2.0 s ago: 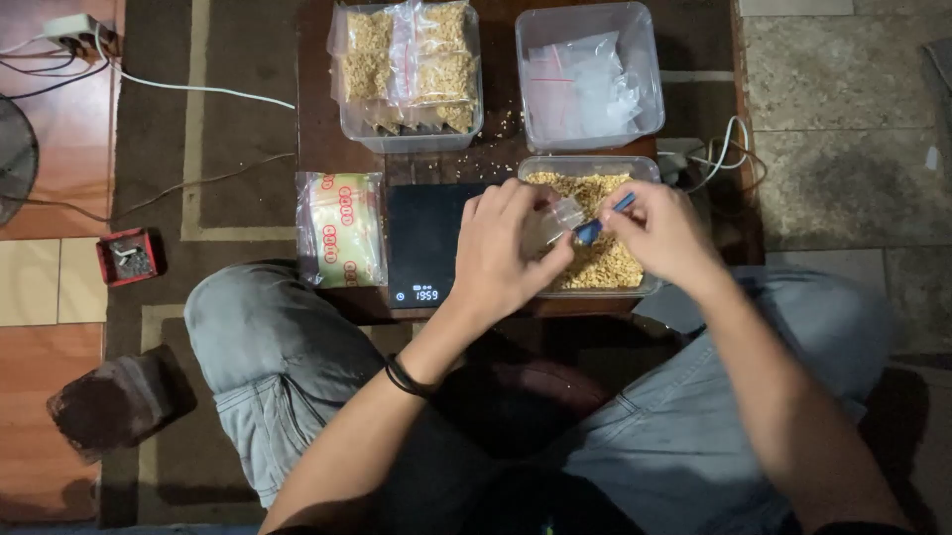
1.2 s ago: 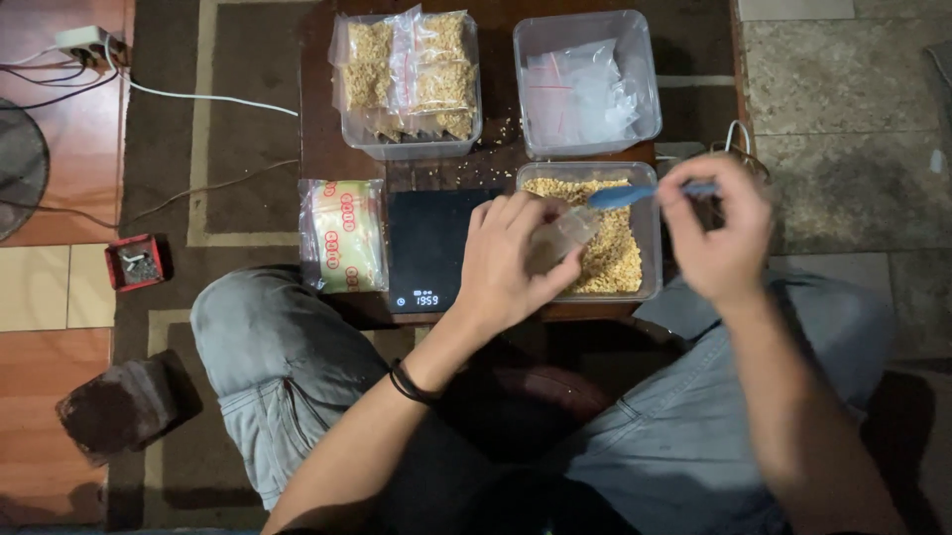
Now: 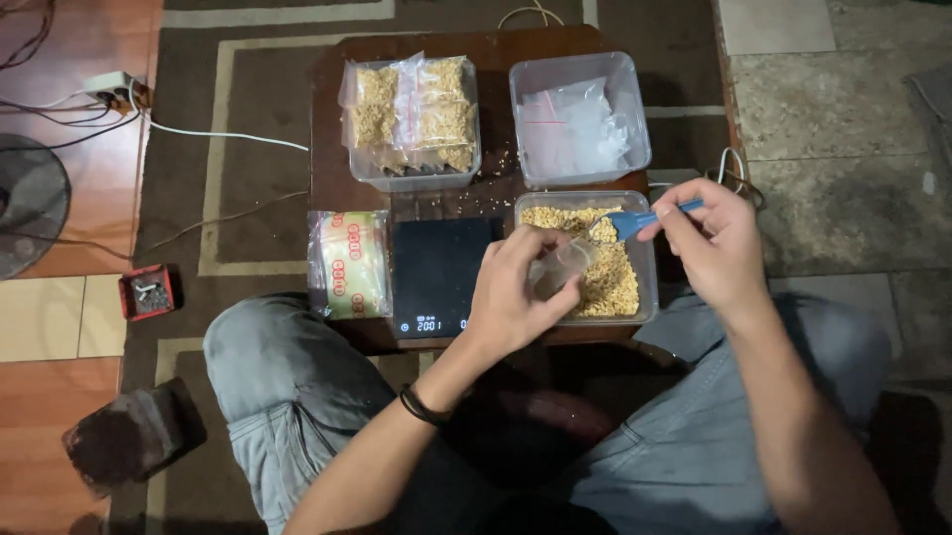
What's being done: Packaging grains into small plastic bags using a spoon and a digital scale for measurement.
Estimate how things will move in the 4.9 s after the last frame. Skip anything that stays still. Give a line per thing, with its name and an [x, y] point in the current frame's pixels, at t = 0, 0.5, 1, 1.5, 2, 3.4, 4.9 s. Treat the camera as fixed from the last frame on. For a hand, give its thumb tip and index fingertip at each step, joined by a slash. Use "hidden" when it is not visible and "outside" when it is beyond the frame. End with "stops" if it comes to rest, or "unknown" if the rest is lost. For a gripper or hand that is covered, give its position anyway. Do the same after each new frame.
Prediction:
blue plastic spoon: [649, 218] [635, 212] [603, 233] [641, 216] [618, 242] [628, 229] [616, 230]
left hand: [583, 285]/[566, 245] [577, 278]/[565, 246] [563, 262]/[553, 239] [574, 279]/[560, 241] [574, 280]/[558, 250] [566, 273]/[556, 238] [566, 272]/[558, 237]
right hand: [664, 210]/[656, 209] [655, 213]/[648, 207] [608, 230]/[600, 231] [658, 210]/[643, 206] [643, 236]/[630, 238] [651, 224]/[641, 222] [640, 228]/[629, 226]

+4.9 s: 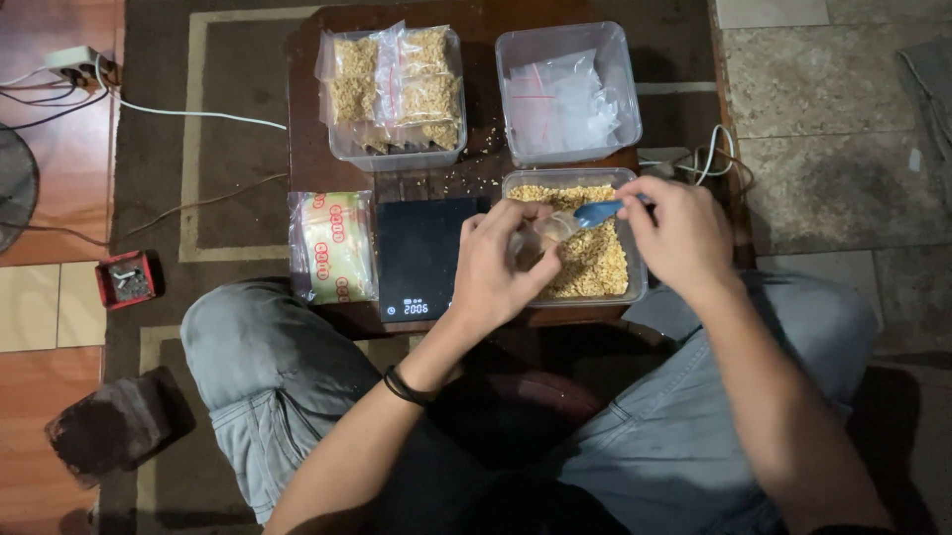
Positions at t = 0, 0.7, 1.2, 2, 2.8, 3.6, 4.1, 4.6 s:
blue plastic spoon: [608, 210] [635, 193] [623, 202] [640, 195] [585, 219] [611, 199] [597, 220] [616, 209]
left hand: [557, 254]/[549, 217] [565, 262]/[555, 219] [559, 253]/[549, 221] [564, 259]/[557, 224] [544, 237]/[535, 207] [552, 253]/[545, 218] [548, 247]/[541, 207] [548, 248]/[540, 196]
right hand: [633, 208]/[622, 206] [656, 183]/[637, 185] [649, 188]/[638, 187] [666, 183]/[648, 183] [602, 218]/[591, 211] [642, 188]/[620, 186] [621, 213]/[609, 213] [630, 201]/[619, 196]

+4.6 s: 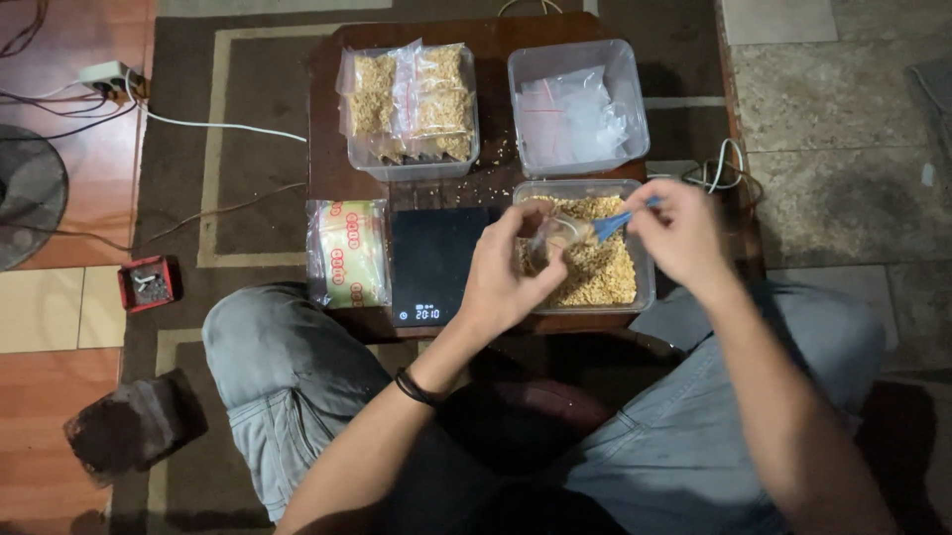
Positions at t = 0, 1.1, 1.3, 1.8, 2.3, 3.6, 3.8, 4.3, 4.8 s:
blue plastic spoon: [623, 220] [602, 225] [611, 215] [603, 212] [592, 239] [612, 233] [610, 234] hidden hidden
small clear zip bag of grains: [550, 242] [554, 247] [548, 247] [547, 247] [545, 245] [549, 248] [546, 248] [580, 232] [578, 229]
left hand: [557, 255]/[550, 205] [564, 262]/[558, 209] [562, 261]/[555, 200] [560, 262]/[551, 202] [553, 257]/[547, 193] [560, 255]/[550, 191] [559, 259]/[538, 194] [591, 269]/[572, 224] [577, 255]/[561, 245]
right hand: [637, 213]/[626, 207] [592, 230]/[587, 225] [630, 208]/[618, 203] [640, 201]/[623, 201] [605, 237]/[594, 236] [633, 221]/[633, 221] [609, 243]/[615, 200] [583, 248]/[597, 217] [571, 251]/[581, 209]

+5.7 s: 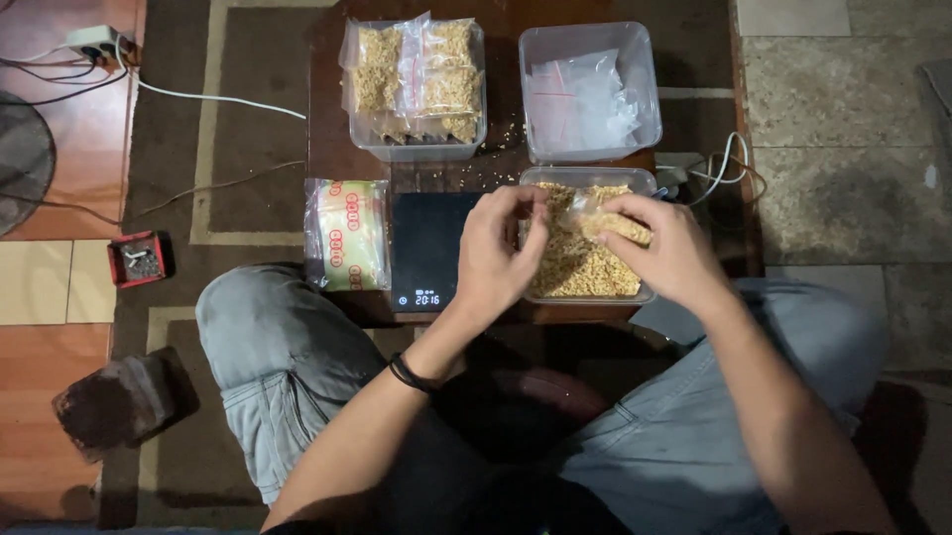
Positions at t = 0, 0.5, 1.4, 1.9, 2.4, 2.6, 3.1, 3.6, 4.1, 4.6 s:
small clear zip bag of grains: [607, 224] [602, 223] [603, 224] [600, 223] [594, 207] [590, 210] stops
left hand: [537, 213]/[547, 199] [536, 216]/[548, 208] [539, 223]/[552, 211] [550, 228]/[554, 216] [590, 257]/[565, 216] [581, 241]/[568, 225] [578, 241]/[567, 222] [583, 247]/[561, 234] [576, 244]/[561, 228] [573, 245]/[565, 222]
right hand: [608, 241]/[605, 215] [611, 238]/[602, 215] [613, 239]/[601, 217] [604, 242]/[597, 200] [616, 220]/[611, 191] [595, 226]/[597, 196] [584, 242]/[595, 204] [584, 241]/[594, 204] [581, 250]/[589, 204] [581, 243]/[591, 212]

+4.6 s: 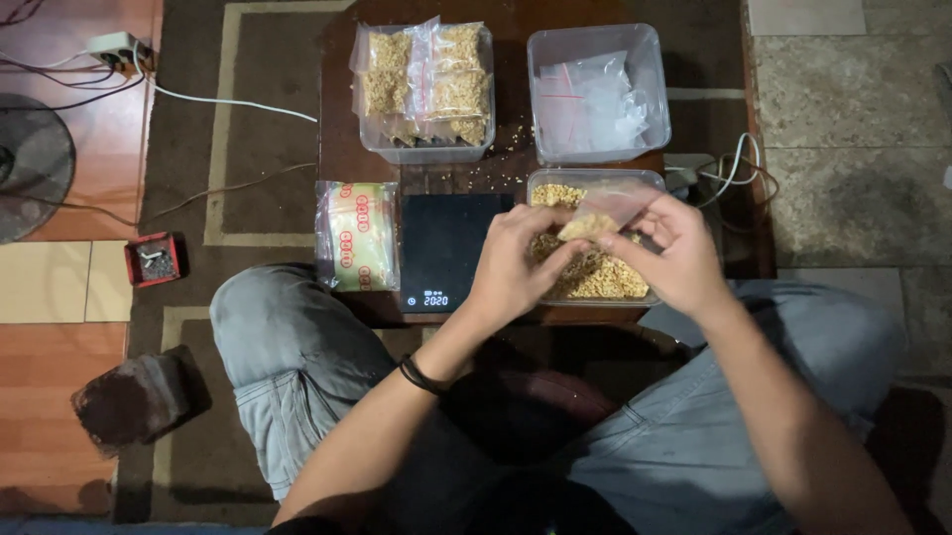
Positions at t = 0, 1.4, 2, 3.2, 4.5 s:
blue plastic spoon: hidden [647, 229] [650, 221] [629, 215] [629, 215]
small clear zip bag of grains: [601, 217] [385, 45] [432, 50] [389, 61] [389, 61]
left hand: [584, 246]/[576, 223] [363, 22]/[358, 56] [437, 45]/[415, 40] [596, 120]/[610, 77] [580, 249]/[580, 232]
right hand: [592, 243]/[602, 212] [652, 213]/[643, 204] [644, 221]/[634, 212] [642, 209]/[653, 162] [580, 243]/[585, 228]

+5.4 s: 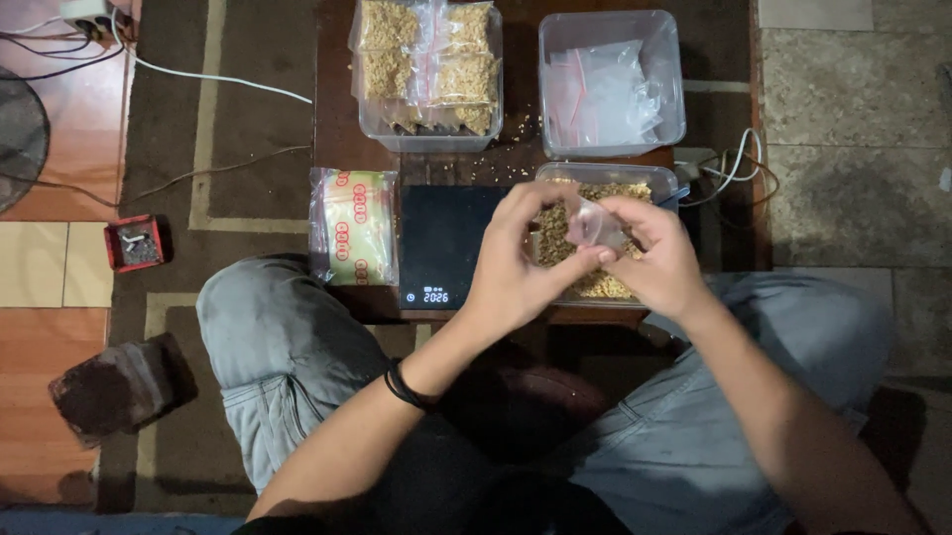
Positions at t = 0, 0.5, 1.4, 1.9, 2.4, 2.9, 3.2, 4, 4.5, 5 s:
blue plastic spoon: [674, 196] [674, 196] [674, 196] [674, 196] [655, 208] [642, 217] [603, 183] [571, 268] [577, 275] [601, 262]
small clear empty zip bag: [593, 227] [567, 222] [591, 196] [602, 196] [575, 219] [536, 194] stops
left hand: [606, 256]/[579, 202] [585, 243]/[572, 194] [563, 215]/[538, 213] [567, 209]/[532, 207] [578, 240]/[568, 188] [558, 205]/[531, 175] [556, 200]/[532, 167] stops
right hand: [579, 252]/[575, 219] [605, 238]/[617, 202] [627, 203]/[639, 209] [646, 193]/[656, 197] [615, 213]/[612, 185] [659, 215]/[660, 209] [623, 189]/[621, 183] [588, 261]/[592, 256] [592, 271]/[588, 264] [619, 254]/[615, 251]

